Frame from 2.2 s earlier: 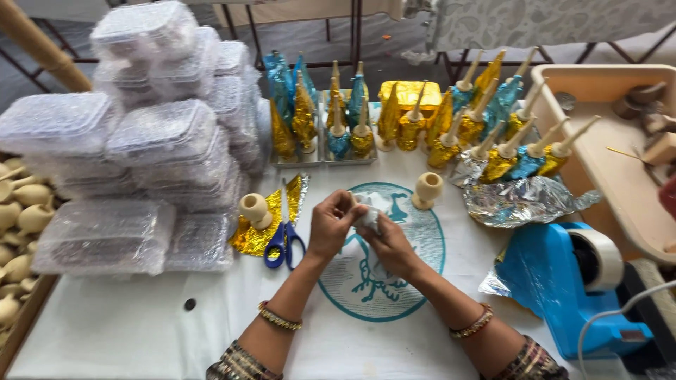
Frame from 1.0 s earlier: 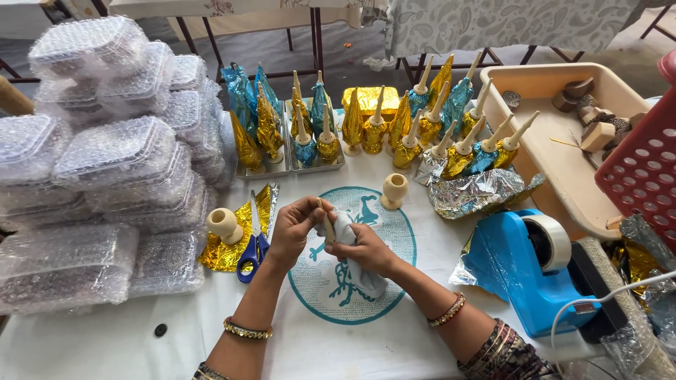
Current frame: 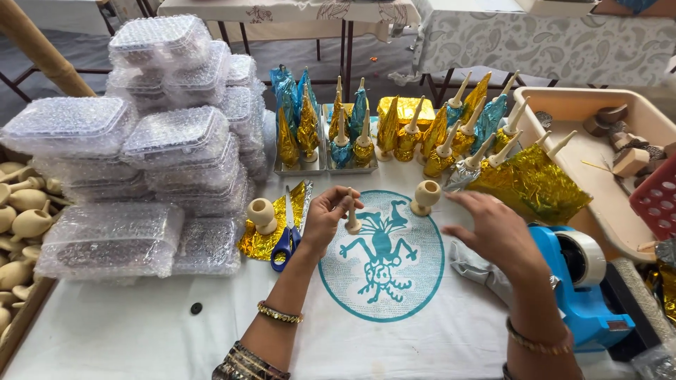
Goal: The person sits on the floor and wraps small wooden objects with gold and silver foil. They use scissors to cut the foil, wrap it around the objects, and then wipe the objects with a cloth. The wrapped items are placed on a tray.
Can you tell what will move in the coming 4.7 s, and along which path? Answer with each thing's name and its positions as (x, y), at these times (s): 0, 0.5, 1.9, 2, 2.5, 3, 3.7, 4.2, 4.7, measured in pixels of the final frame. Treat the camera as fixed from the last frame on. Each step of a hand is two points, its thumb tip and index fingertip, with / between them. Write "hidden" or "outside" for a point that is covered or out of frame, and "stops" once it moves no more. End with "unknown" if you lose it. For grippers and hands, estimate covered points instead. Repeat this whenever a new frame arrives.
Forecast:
small wooden goblet: (426, 197) (381, 213) (381, 219) (383, 218) (383, 218) (383, 218) (383, 218) (383, 218) (418, 192)
gold and silver foil sheet: (531, 185) (531, 185) (531, 185) (531, 185) (531, 185) (506, 200) (369, 201) (310, 180) (349, 195)
left hand: (351, 196)/(358, 196) (359, 207)/(363, 205) (363, 251)/(363, 202) (355, 245)/(353, 202) (294, 321)/(293, 265) (350, 310)/(355, 254) (351, 209)/(340, 170) (295, 183)/(279, 178) (342, 206)/(335, 193)
right hand: (441, 236)/(451, 199) (373, 224)/(372, 193) (388, 238)/(378, 186) (394, 234)/(385, 183) (468, 190)/(460, 168) (527, 208)/(520, 176) (371, 238)/(364, 239) (393, 220)/(392, 183) (409, 201)/(437, 173)

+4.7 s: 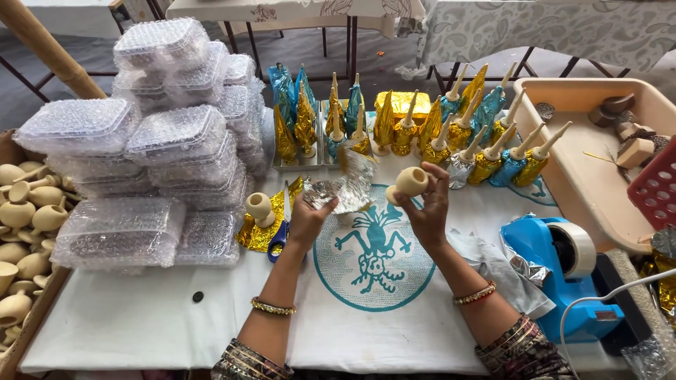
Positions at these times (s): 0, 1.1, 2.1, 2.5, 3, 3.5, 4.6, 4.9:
small wooden goblet: (408, 185) (372, 199) (360, 201) (355, 202) (349, 196) hidden (351, 201) (352, 201)
gold and silver foil sheet: (342, 188) (372, 196) (361, 186) (364, 189) (364, 186) (362, 191) (354, 184) (354, 182)
left hand: (334, 199)/(327, 186) (357, 205)/(352, 183) (349, 211)/(349, 181) (353, 214)/(345, 175) (345, 210)/(340, 176) (357, 219)/(351, 184) (341, 209)/(330, 176) (341, 211)/(327, 174)
right hand: (396, 193)/(423, 165) (363, 222)/(372, 182) (374, 208)/(374, 187) (383, 200)/(394, 179) (368, 228)/(403, 168) (374, 212)/(373, 203) (363, 223)/(372, 189) (365, 221)/(374, 187)

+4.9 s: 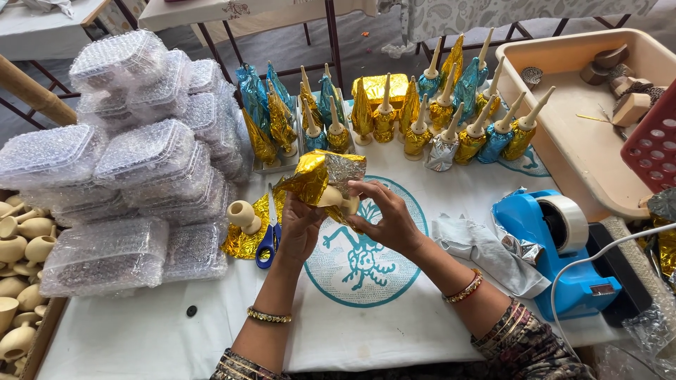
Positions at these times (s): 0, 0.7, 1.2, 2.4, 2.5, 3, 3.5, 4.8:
small wooden goblet: (334, 198) (346, 200) (350, 205) (354, 217) (354, 218) (354, 219) (356, 218) hidden
gold and silver foil sheet: (326, 182) (339, 186) (345, 192) (346, 205) stops
left hand: (321, 211)/(304, 175) (330, 208)/(319, 180) (341, 223)/(351, 206) (345, 223)/(346, 224) (346, 221)/(345, 223) (350, 225)/(347, 224) (348, 226)/(346, 225) (352, 230)/(358, 223)
right hand: (346, 220)/(349, 184) (349, 217)/(371, 158) (353, 221)/(362, 166) (373, 195)/(366, 191) (367, 198)/(362, 187) (379, 219)/(368, 217) (382, 216)/(375, 219) (348, 191)/(357, 165)

